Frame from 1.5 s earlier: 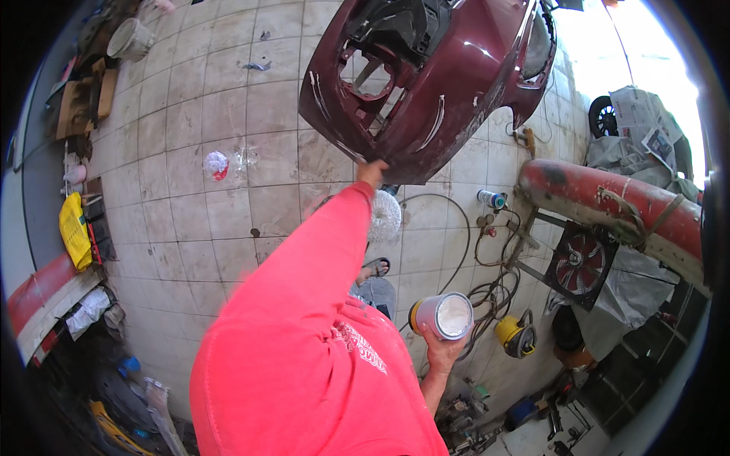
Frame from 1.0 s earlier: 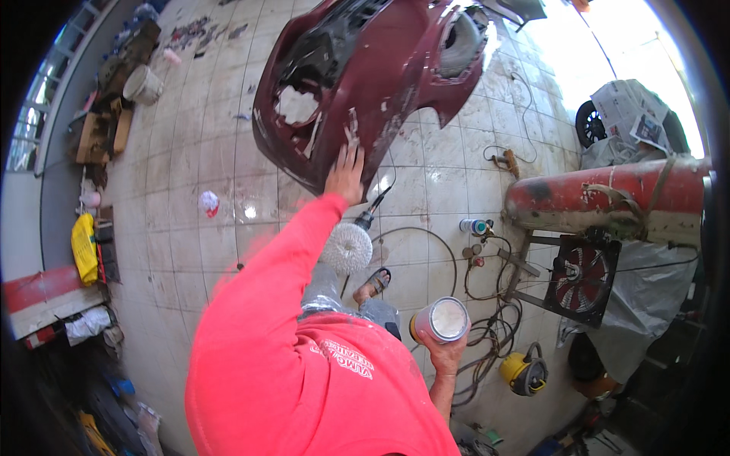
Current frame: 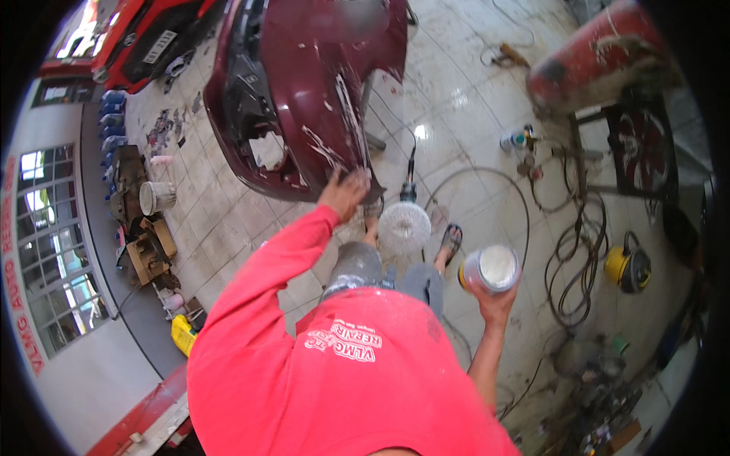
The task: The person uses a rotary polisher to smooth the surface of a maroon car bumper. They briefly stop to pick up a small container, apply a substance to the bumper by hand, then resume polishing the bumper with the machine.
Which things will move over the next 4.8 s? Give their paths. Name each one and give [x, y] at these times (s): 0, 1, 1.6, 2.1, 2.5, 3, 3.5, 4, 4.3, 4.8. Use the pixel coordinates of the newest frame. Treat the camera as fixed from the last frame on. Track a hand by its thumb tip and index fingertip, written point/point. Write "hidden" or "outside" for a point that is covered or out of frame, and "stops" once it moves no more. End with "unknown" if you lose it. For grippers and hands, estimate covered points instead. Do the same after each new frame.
open can of polishing compound: [490, 270] [446, 239] [483, 256] [502, 274] [523, 241] [457, 209] [413, 200] [427, 176] [457, 169] [534, 185]
left hand: [353, 208]/[365, 183] [323, 141]/[307, 114] [354, 198]/[364, 178] [332, 199]/[343, 197] [309, 209]/[323, 197] [236, 120]/[225, 118] [287, 205]/[299, 208] [377, 181]/[373, 140] [466, 217]/[448, 201] [335, 113]/[301, 101]
right hand: [467, 279]/[504, 252] [432, 262]/[460, 219] [460, 273]/[499, 241] [487, 294]/[515, 256] [512, 260]/[536, 219] [445, 233]/[474, 185] [396, 228]/[427, 179] [416, 208]/[439, 152] [450, 200]/[463, 141] [520, 210]/[541, 164]

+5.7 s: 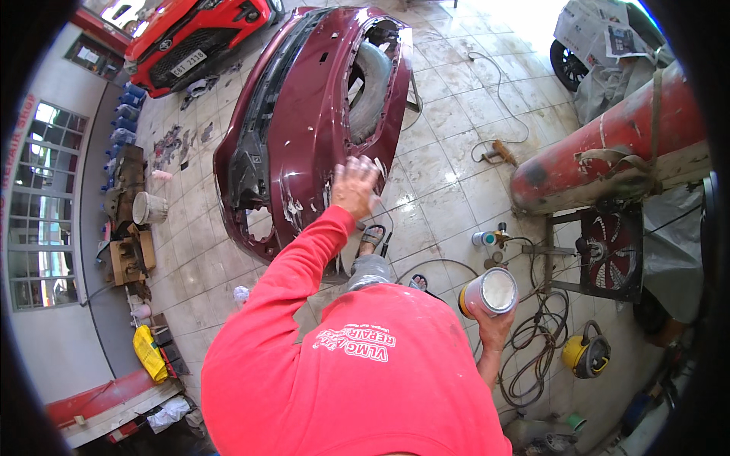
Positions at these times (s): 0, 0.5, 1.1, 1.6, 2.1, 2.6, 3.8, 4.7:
open can of polishing compound: [489, 293] [518, 299] [450, 90] [379, 21] [379, 42] [383, 43] [395, 39] [367, 58]
left hand: [378, 206]/[373, 173] [348, 200]/[337, 175] [339, 133]/[324, 109] [317, 133]/[292, 120] [348, 220]/[332, 238] [361, 243]/[368, 234] [348, 245]/[360, 252] [391, 270]/[395, 277]
right hand: [470, 305]/[505, 284] [498, 308]/[528, 286] [447, 111]/[469, 82] [384, 36]/[393, 15] [388, 56]/[381, 37] [391, 55]/[386, 35] [405, 52]/[390, 32] [372, 74]/[357, 51]

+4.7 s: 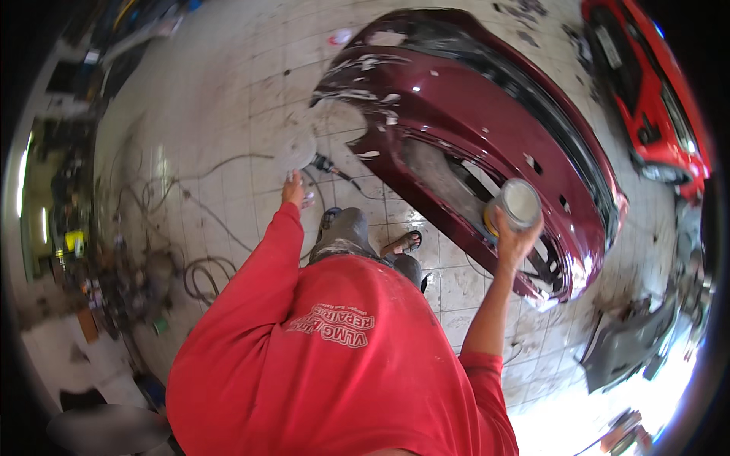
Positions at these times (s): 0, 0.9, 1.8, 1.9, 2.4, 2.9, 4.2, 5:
teal rotary polisher with wool pad: [302, 153] [302, 153] [304, 164] [300, 178] [246, 166] [284, 145] [304, 85] [315, 93]
left hand: [295, 170]/[295, 174] [343, 111]/[342, 92] [295, 168]/[289, 161] [291, 181]/[288, 172] [212, 145]/[228, 132] [251, 134]/[256, 128] [295, 56]/[303, 55] [315, 73]/[321, 69]
right hand: [498, 210]/[537, 205] [317, 225]/[339, 209] [325, 209]/[343, 190] [324, 209]/[338, 182] [272, 201]/[275, 182] [281, 160]/[284, 163] [298, 139]/[318, 140] [295, 148]/[308, 150]

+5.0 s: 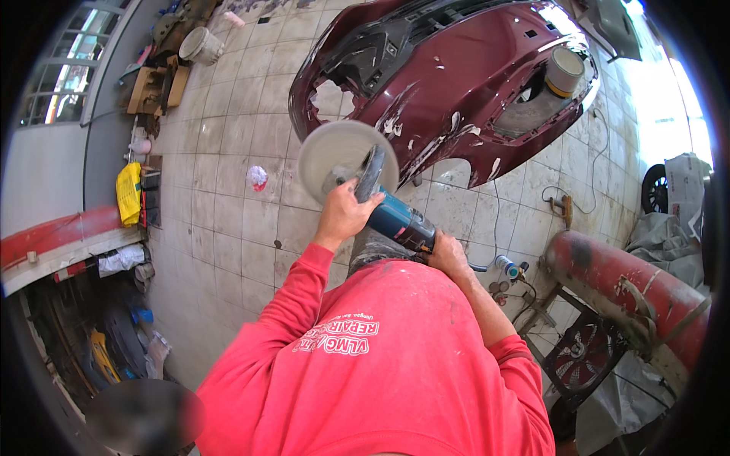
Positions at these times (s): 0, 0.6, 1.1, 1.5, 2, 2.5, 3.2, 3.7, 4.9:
teal rotary polisher with wool pad: [383, 209] [379, 206] [400, 189] [398, 194] [383, 193] [388, 178] [396, 156] [382, 163] [438, 135]
left hand: [381, 195]/[368, 188] [380, 190]/[367, 182] [423, 170]/[402, 156] [394, 179]/[383, 165] [373, 171]/[367, 167] [373, 155]/[371, 149] [406, 130]/[403, 121] [374, 142]/[378, 133] [445, 106]/[445, 86]
right hand: [429, 252]/[434, 239] [418, 250]/[425, 236] [436, 241]/[437, 232] [449, 234]/[452, 224] [444, 238]/[448, 227] [458, 227]/[462, 215] [455, 233]/[460, 221] [447, 226]/[446, 222] [461, 231]/[462, 224]

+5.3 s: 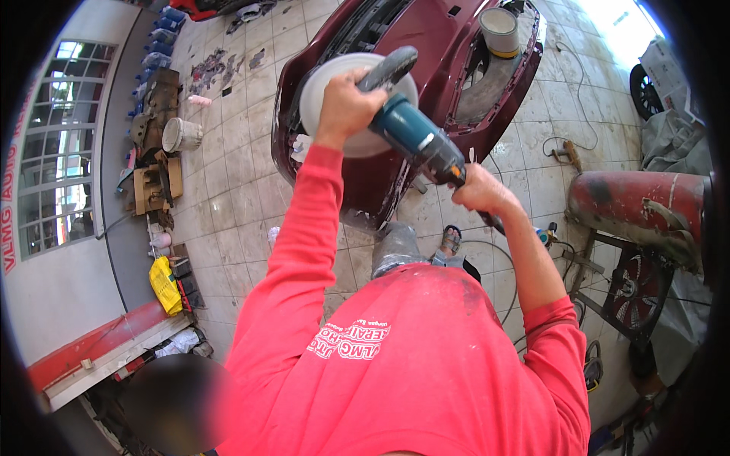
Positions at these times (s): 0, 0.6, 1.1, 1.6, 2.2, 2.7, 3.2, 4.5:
teal rotary polisher with wool pad: [395, 120] [401, 145] [402, 216] [410, 193] [385, 244] [420, 192] [370, 245] [393, 213]
left hand: [382, 92]/[382, 81] [389, 120]/[392, 103] [392, 222]/[384, 199] [403, 194]/[391, 166] [364, 254]/[357, 241] [387, 198]/[383, 180] [347, 249]/[344, 236] [363, 212]/[363, 200]
right hand: [457, 198]/[459, 193] [449, 219]/[450, 212] [456, 257]/[454, 249] [462, 240]/[462, 230] [461, 244]/[457, 234] [520, 211]/[521, 194] [451, 234]/[447, 218] [495, 229]/[494, 211]

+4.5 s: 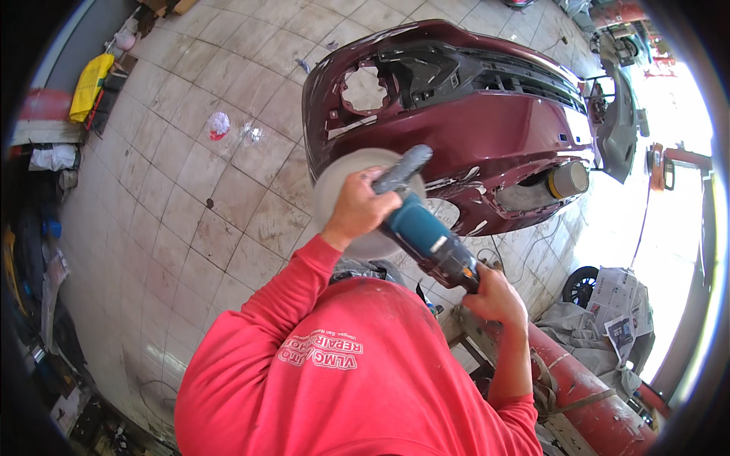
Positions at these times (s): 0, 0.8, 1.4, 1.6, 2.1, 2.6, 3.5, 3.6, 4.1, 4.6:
teal rotary polisher with wool pad: [407, 217] [357, 202] [480, 161] [431, 174] [421, 183] [451, 164] [484, 185] [484, 187] [423, 216] [509, 178]
left hand: [398, 195]/[400, 184] [328, 186]/[334, 178] [474, 119]/[478, 115] [411, 133]/[413, 128] [395, 148]/[398, 136] [447, 131]/[446, 123] [510, 156]/[506, 140] [510, 158]/[506, 141] [443, 200]/[446, 178] [542, 163]/[538, 151]
right hand: [469, 297]/[474, 282] [432, 270]/[435, 253] [495, 265]/[499, 252] [458, 269]/[462, 257] [455, 277]/[459, 262] [476, 265]/[483, 256] [479, 281]/[483, 275] [478, 281]/[482, 275] [422, 297]/[425, 288] [482, 263]/[484, 262]

